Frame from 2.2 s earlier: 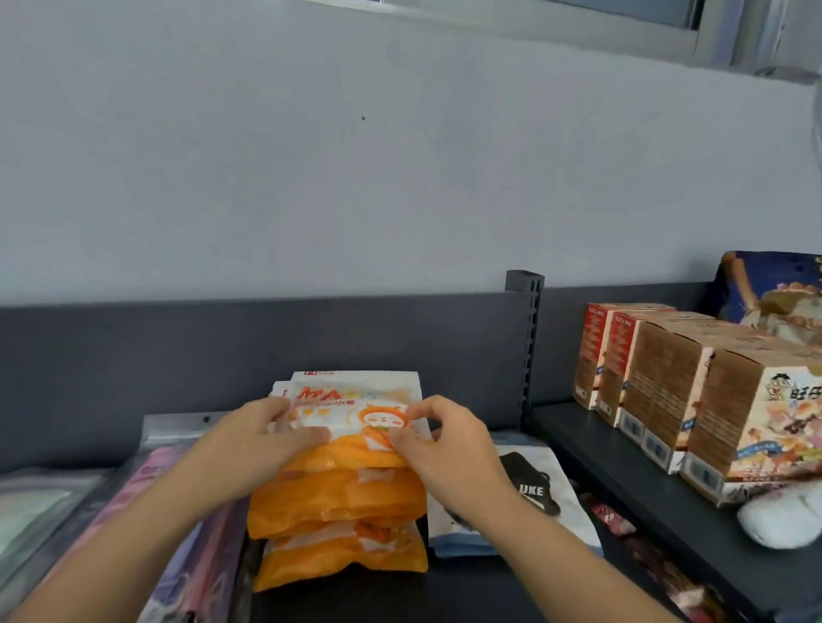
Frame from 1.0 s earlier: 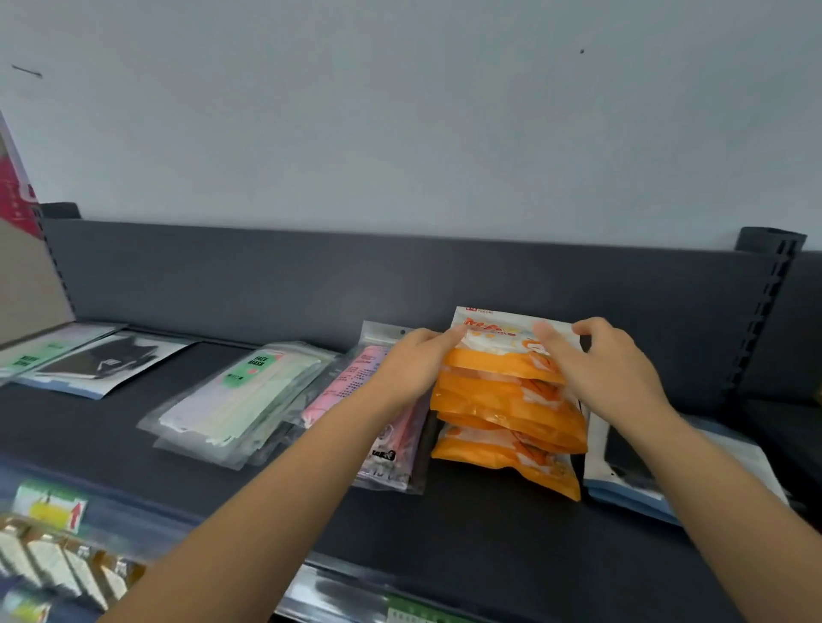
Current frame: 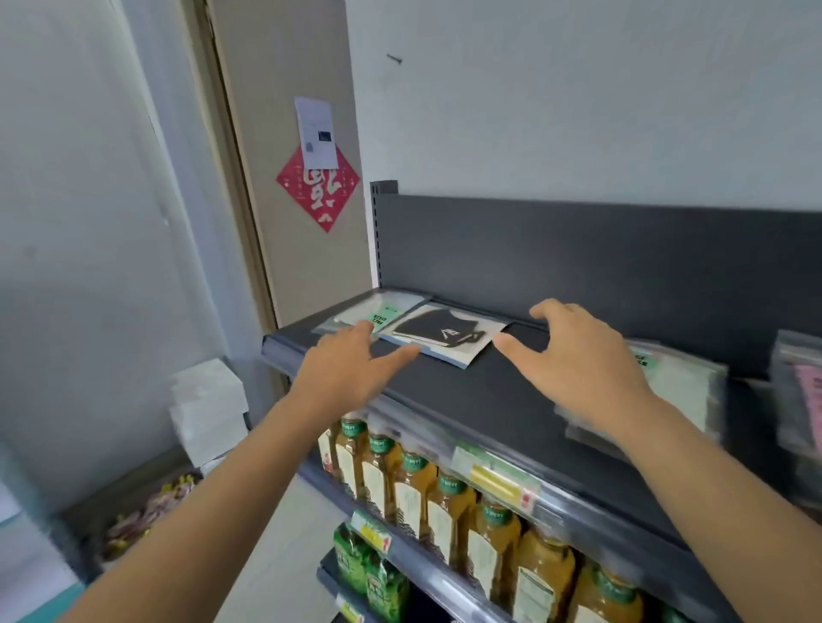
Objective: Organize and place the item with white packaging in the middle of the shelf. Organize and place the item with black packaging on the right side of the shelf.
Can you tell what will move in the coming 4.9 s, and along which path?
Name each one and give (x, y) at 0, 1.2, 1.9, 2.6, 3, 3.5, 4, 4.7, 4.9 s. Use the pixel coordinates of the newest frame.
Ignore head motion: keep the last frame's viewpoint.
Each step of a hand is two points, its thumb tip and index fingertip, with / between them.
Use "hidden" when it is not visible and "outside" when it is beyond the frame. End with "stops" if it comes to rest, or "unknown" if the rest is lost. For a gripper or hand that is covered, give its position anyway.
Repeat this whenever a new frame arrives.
white face mask pack with green label: (375, 312) (376, 323) (481, 328) (662, 359) (608, 369) (682, 352) (653, 395) (699, 409) (699, 409)
left hand: (421, 341)/(372, 323) (373, 291)/(365, 294) (440, 285)/(451, 274) (600, 328)/(623, 311) (579, 307)/(642, 297) (616, 253)/(620, 210) (491, 291)/(488, 270) (451, 296)/(434, 295) (450, 289)/(437, 289)
right hand: (494, 328)/(528, 309) (386, 280)/(398, 292) (480, 279)/(498, 283) (735, 327)/(748, 329) (620, 347)/(642, 313) (689, 348)/(696, 348) (609, 331)/(651, 332) (469, 301)/(494, 305) (478, 297)/(500, 300)

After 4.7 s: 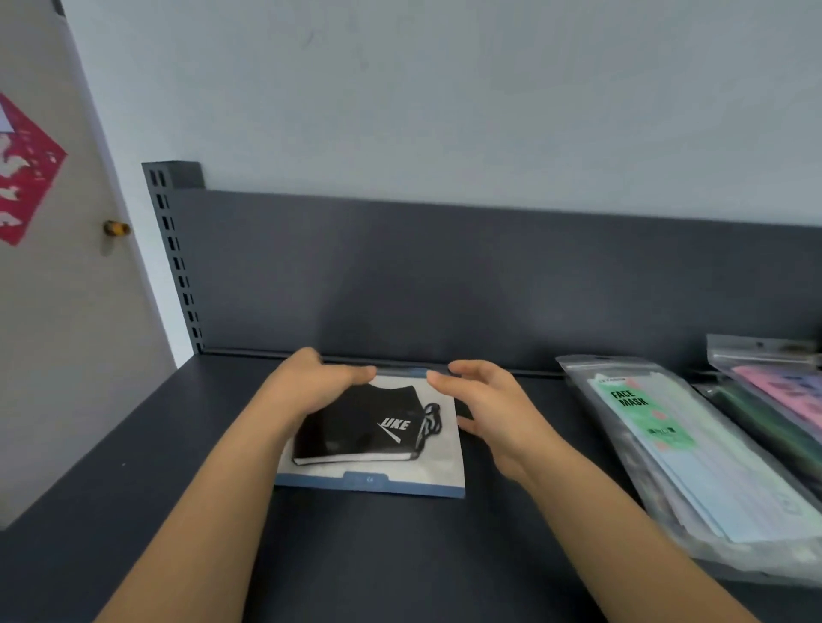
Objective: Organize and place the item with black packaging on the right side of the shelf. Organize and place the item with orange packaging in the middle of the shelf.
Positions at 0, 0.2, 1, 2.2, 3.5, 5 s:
black mask pack: (372, 430) (380, 426) (616, 429) outside outside outside
left hand: (373, 363)/(324, 356) (372, 352)/(329, 346) (720, 404)/(601, 338) outside outside outside
right hand: (424, 372)/(443, 362) (440, 364)/(454, 355) (771, 385)/(768, 341) outside outside outside

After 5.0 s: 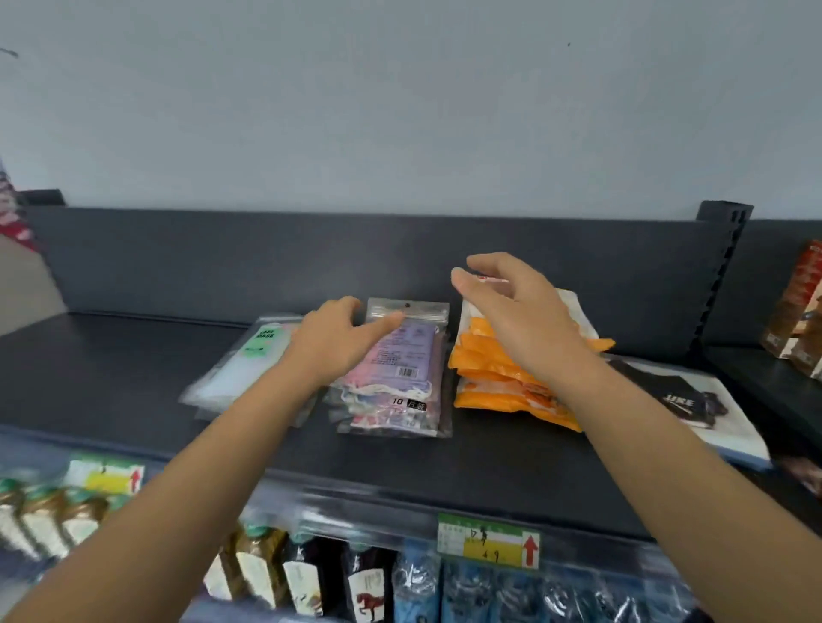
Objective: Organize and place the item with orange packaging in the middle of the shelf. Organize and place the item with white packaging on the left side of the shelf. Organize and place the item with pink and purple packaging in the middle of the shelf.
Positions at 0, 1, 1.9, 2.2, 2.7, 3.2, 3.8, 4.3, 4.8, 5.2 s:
white face mask pack with green label: (247, 364) (250, 361) (183, 355) (140, 350) (99, 342) (105, 346) (101, 339) stops
stack of white face mask packs: (247, 375) (250, 378) (180, 371) (136, 365) (93, 357) (98, 359) (100, 351) stops
stack of pink and purple mask packs: (398, 370) (398, 370) (398, 370) (398, 370) (398, 370) (398, 370) (398, 370) (391, 365) (388, 366) (357, 363)
left hand: (410, 309)/(369, 320) (238, 341)/(243, 353) (149, 341)/(166, 347) (95, 335)/(112, 340) (47, 326)/(64, 334) (45, 309)/(68, 308) (255, 353)/(260, 325) (369, 374)/(360, 350) (363, 379)/(364, 354) (329, 377)/(334, 354)
right hand: (459, 264)/(465, 248) (273, 347)/(317, 356) (190, 332)/(237, 349) (136, 328)/(187, 341) (71, 322)/(124, 332) (90, 321)/(150, 321) (316, 341)/(381, 344) (395, 371)/(430, 385) (382, 373)/(426, 377) (342, 375)/(399, 374)

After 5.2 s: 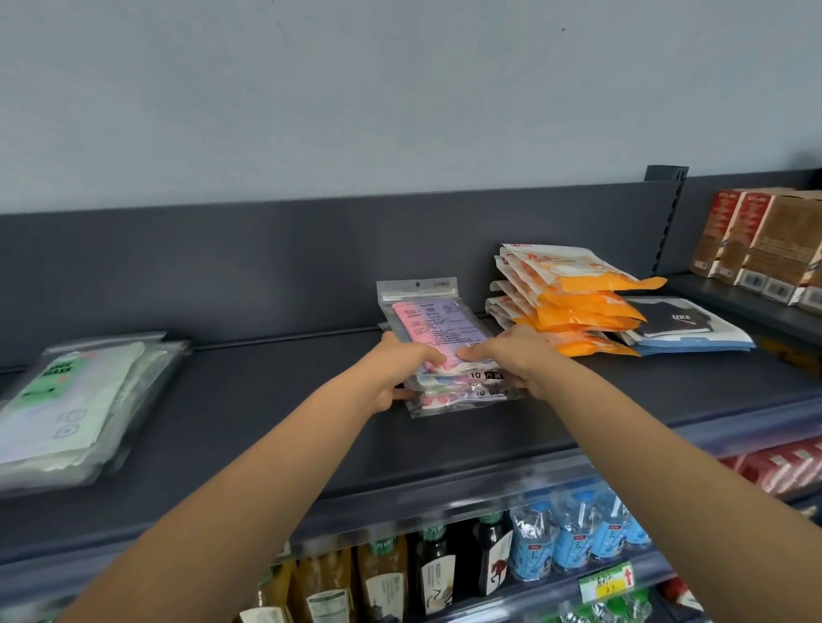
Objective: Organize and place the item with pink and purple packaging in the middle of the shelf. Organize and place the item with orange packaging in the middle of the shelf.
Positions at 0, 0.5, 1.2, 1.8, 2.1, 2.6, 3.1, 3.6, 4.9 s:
stack of orange mask packs: (568, 298) (568, 298) (568, 298) (568, 298) (568, 298) (568, 298) (568, 298) (568, 298) (548, 308)
stack of pink and purple mask packs: (443, 344) (437, 345) (419, 351) (308, 355) (271, 362) (259, 372) (250, 374) stops
left hand: (445, 361)/(427, 339) (430, 356)/(427, 343) (423, 365)/(411, 343) (307, 373)/(282, 346) (266, 382)/(243, 353) (250, 386)/(240, 387) (287, 349)/(222, 303) (463, 367)/(402, 313) (563, 254)/(544, 292)
right hand: (451, 356)/(486, 345) (454, 336)/(471, 343) (439, 364)/(439, 359) (318, 371)/(321, 359) (277, 383)/(283, 371) (252, 378)/(294, 363) (338, 353)/(367, 352) (479, 346)/(508, 321) (590, 258)/(580, 290)

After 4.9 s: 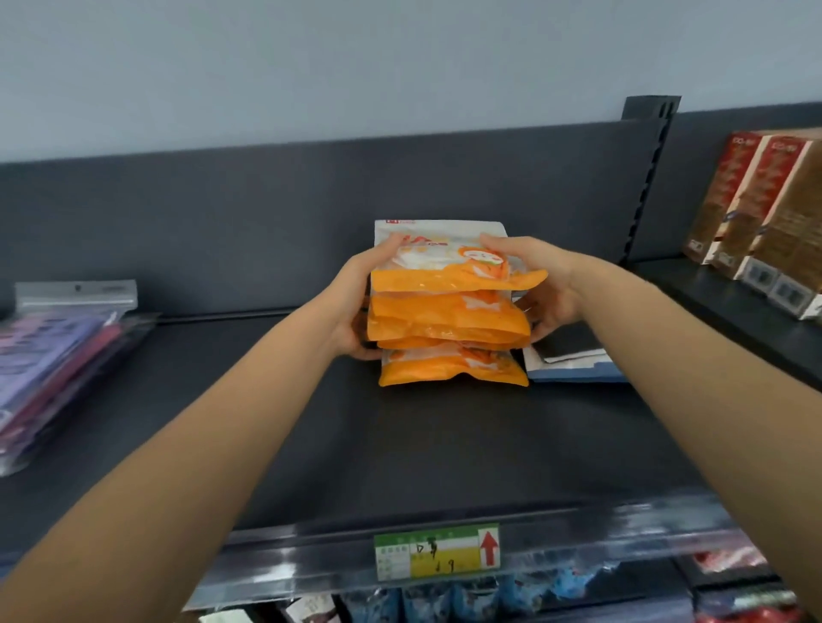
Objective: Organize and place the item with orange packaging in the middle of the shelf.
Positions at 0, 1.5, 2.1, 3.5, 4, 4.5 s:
stack of orange mask packs: (447, 302) (193, 330) (236, 369) (184, 326) (185, 332) (188, 335)
left hand: (412, 236)/(418, 284) (112, 283)/(153, 295) (238, 313)/(228, 250) (148, 270)/(138, 244) (132, 246)/(131, 247) (234, 197)/(206, 126)
right hand: (473, 240)/(482, 282) (213, 268)/(208, 307) (259, 316)/(331, 314) (186, 275)/(226, 296) (155, 252)/(232, 283) (314, 237)/(397, 233)

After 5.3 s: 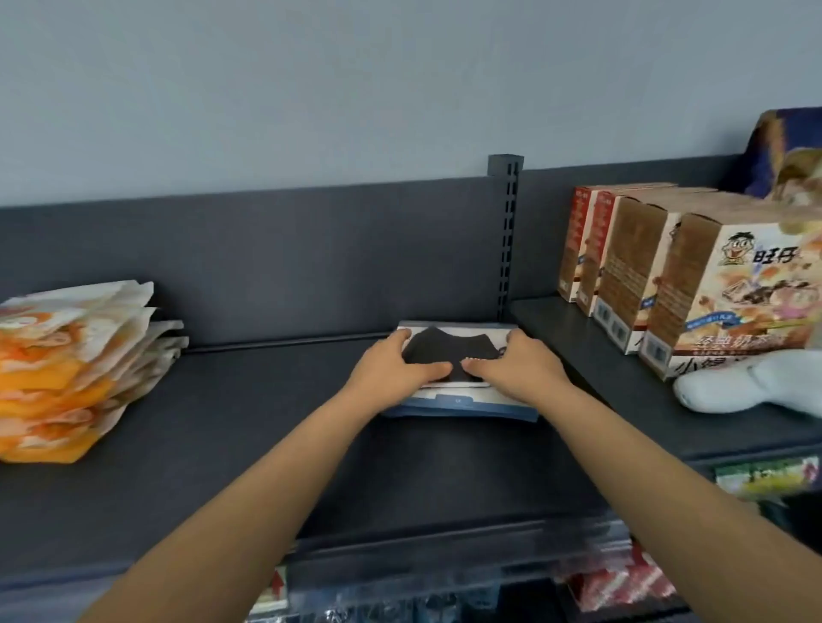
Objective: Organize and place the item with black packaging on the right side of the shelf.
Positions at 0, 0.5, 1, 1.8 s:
black mask pack: (455, 360) (354, 345) (247, 370) (224, 372)
stack of black mask packs: (457, 376) (355, 362) (246, 388) (224, 391)
left hand: (451, 363)/(408, 326) (343, 354)/(302, 314) (237, 385)/(212, 344) (225, 379)/(203, 343)
right hand: (459, 357)/(505, 338) (364, 341)/(416, 313) (257, 376)/(315, 347) (246, 354)/(309, 347)

